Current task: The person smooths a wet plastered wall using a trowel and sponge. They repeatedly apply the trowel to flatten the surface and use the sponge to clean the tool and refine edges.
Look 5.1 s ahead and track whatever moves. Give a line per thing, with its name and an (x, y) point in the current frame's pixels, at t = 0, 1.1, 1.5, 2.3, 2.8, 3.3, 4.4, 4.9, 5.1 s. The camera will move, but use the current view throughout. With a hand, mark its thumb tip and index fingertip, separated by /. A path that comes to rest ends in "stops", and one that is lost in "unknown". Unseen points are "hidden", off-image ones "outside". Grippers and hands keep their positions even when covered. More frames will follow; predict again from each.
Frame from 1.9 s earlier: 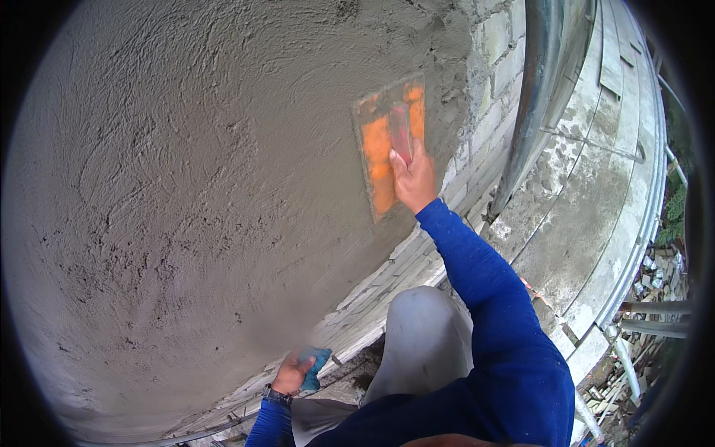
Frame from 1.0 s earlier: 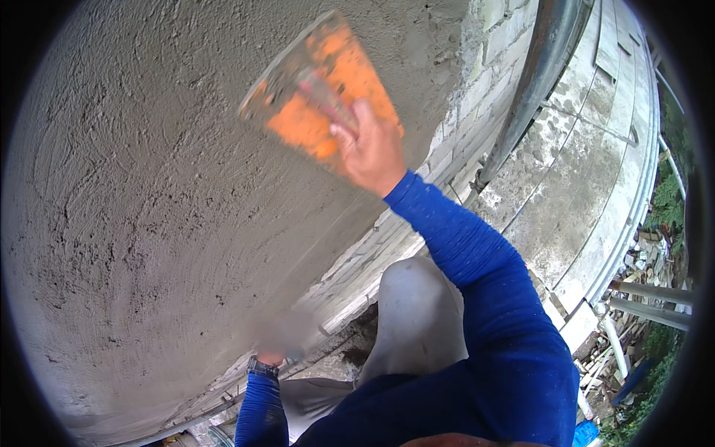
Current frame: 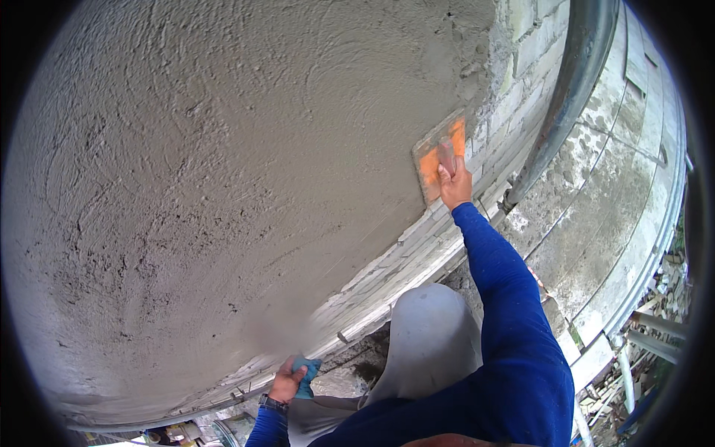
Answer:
orange plastering float: (441, 156) (132, 120) (320, 186) (267, 142) (317, 153) (339, 194) (344, 221) (364, 219) (370, 170)
blue sponge: (305, 374) (311, 326) (316, 323) (305, 333) (302, 338) (300, 337) (309, 329) (318, 332) (324, 327)
left hand: (304, 367)/(305, 359) (310, 322)/(311, 313) (314, 320)/(312, 306) (305, 334)/(305, 326) (302, 339)/(301, 331) (300, 338)/(300, 329) (312, 332)/(310, 327) (317, 328)/(317, 323) (322, 326)/(322, 321)
right hand: (436, 167)/(445, 163) (105, 106)/(118, 70) (326, 204)/(330, 174) (282, 187)/(288, 148) (324, 187)/(332, 158) (346, 215)/(357, 199) (355, 217)/(360, 216) (374, 213)/(378, 210) (375, 176)/(382, 172)

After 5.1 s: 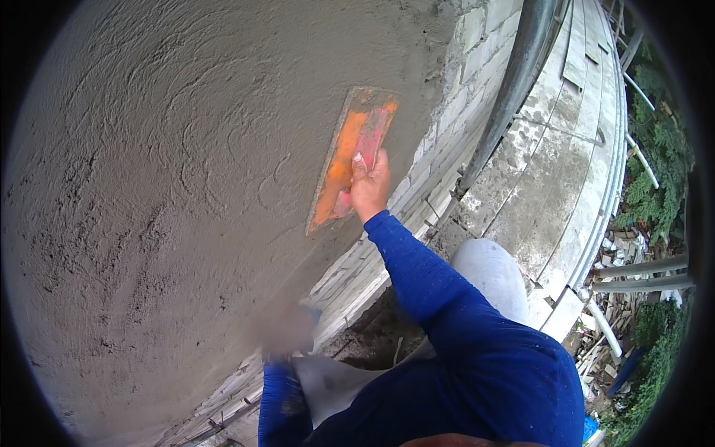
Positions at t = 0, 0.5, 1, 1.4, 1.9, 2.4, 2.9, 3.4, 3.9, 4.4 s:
orange plastering float: (352, 156) (339, 207) (352, 219) (372, 214) (380, 189) (381, 177) (352, 193) (326, 247) (361, 229) (378, 197)
blue sponge: (309, 318) (306, 328) (309, 346) (314, 354) (319, 362) (315, 355) (321, 352) (310, 367) (315, 338) (313, 344)
left hand: (308, 318)/(306, 313) (305, 319)/(304, 316) (307, 336)/(305, 330) (308, 345)/(307, 340) (316, 350)/(314, 345) (314, 344)/(309, 339) (320, 337)/(318, 333) (312, 344)/(309, 340) stops
right hand: (357, 161)/(362, 159) (356, 198)/(357, 198) (367, 209)/(366, 210) (385, 202)/(381, 206) (392, 180)/(391, 183) (391, 169)/(391, 171) (357, 191)/(361, 189) (338, 236)/(343, 231) (363, 224)/(366, 222) (387, 185)/(388, 184)

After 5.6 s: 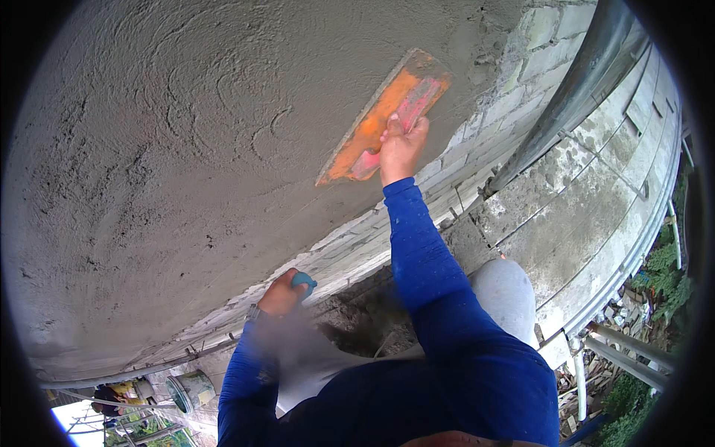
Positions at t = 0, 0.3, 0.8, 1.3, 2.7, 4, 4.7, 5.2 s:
orange plastering float: (385, 121) (410, 157) (332, 30) (127, 162) (125, 81) (167, 194) (133, 258) (69, 267)
blue sponge: (304, 284) (310, 276) (314, 269) (307, 266) (309, 403) (272, 366) (212, 332) (201, 331)
left hand: (307, 284)/(302, 277) (314, 274)/(309, 264) (317, 272)/(314, 256) (310, 267)/(307, 253) (297, 398)/(296, 400) (264, 362)/(260, 362) (207, 330)/(203, 327) (195, 329)/(192, 325)
right hand: (396, 121)/(405, 121) (425, 147)/(430, 145) (361, 5)/outside (164, 195)/(139, 155) (161, 75)/(119, 64) (203, 197)/(157, 194) (152, 268)/(127, 258) (86, 280)/(66, 264)

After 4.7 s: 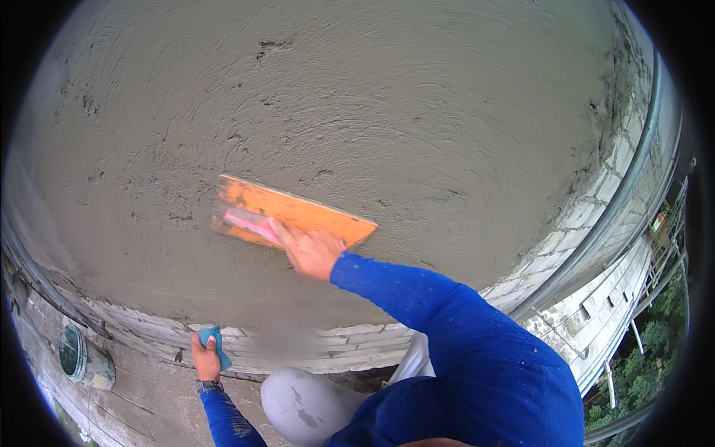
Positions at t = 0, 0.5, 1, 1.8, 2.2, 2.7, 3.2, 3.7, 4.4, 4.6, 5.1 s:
orange plastering float: (290, 219) (232, 135) (344, 169) (295, 222) (386, 265) (353, 291) (352, 262) (434, 250) (427, 271) (509, 246) (434, 301)
blue sponge: (214, 345) (216, 336) (195, 419) (214, 415) (206, 421) (228, 408) (249, 424) outside outside outside (264, 370)
left hand: (212, 340)/(205, 334) (213, 330)/(206, 324) (187, 407)/(179, 407) (207, 408)/(197, 406) (204, 411)/(194, 407) (225, 403)/(214, 398) (246, 417)/(231, 415) outside outside outside (277, 366)/(236, 363)
right hand: (300, 243)/(284, 212) (228, 170)/(230, 127) (353, 197)/(352, 160) (312, 252)/(296, 219) (399, 284)/(383, 266) (361, 305)/(343, 292) (361, 287)/(340, 265) (440, 266)/(429, 246) (434, 287)/(411, 278) (520, 262)/(496, 258) (429, 325)/(404, 320)

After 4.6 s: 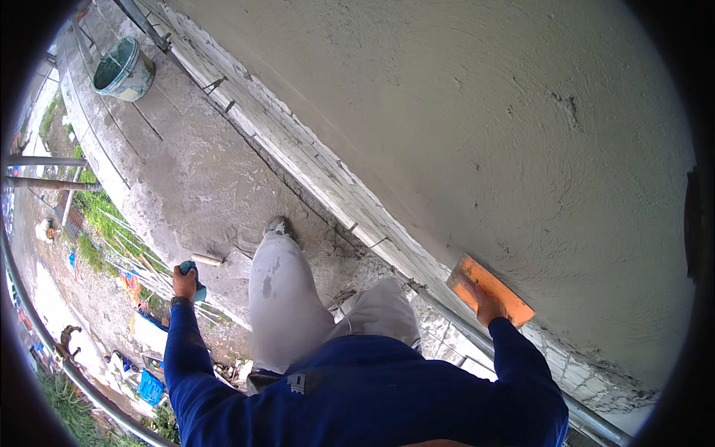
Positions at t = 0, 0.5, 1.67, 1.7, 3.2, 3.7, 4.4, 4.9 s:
orange plastering float: (489, 293) (428, 279) (310, 125) (311, 120) (166, 25) (147, 39) (133, 76) (166, 89)
blue sponge: (192, 278) (313, 235) (285, 138) (284, 132) (147, 35) (130, 42) (130, 46) (168, 62)
left hand: (194, 268)/(187, 266) (325, 243)/(296, 210) unknown
right hand: (480, 307)/(478, 284) (411, 289)/(405, 265) (297, 141)/(311, 147) (291, 132)/(305, 137) (151, 32)/(161, 30) (125, 46)/(134, 55) (124, 45)/(133, 52) (161, 63)/(164, 71)

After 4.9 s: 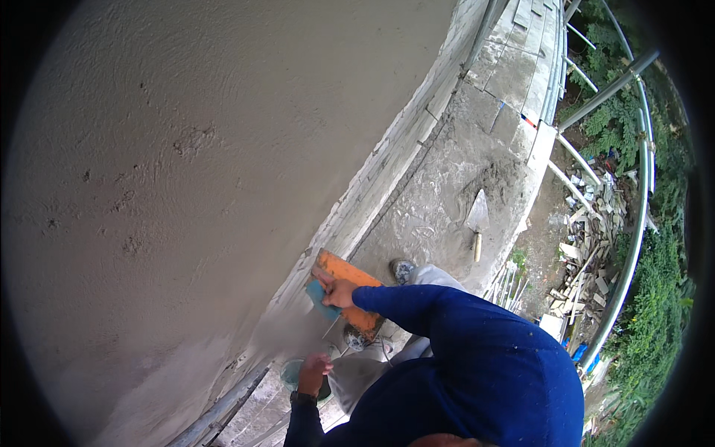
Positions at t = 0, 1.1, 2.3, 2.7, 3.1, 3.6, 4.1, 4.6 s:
orange plastering float: (347, 292) (347, 256) (345, 262) (361, 265) (364, 268) (343, 269) (325, 264) (334, 262)
blue sponge: (322, 297) (265, 358) hidden hidden hidden (290, 371) (249, 344) (326, 272)
left hand: (324, 359)/(325, 355) (277, 359)/(266, 361) (304, 374)/(300, 370) (324, 354)/(321, 351) (326, 356)/(327, 354) (287, 361)/(280, 354) (254, 346)/(242, 336) (325, 279)/(321, 262)
right hand: (324, 302)/(330, 300) (331, 250)/(335, 242) (336, 252)/(335, 251) (351, 263)/(350, 261) (352, 267)/(350, 266) (328, 265)/(330, 258) (312, 260)/(319, 249) (319, 251)/(324, 246)

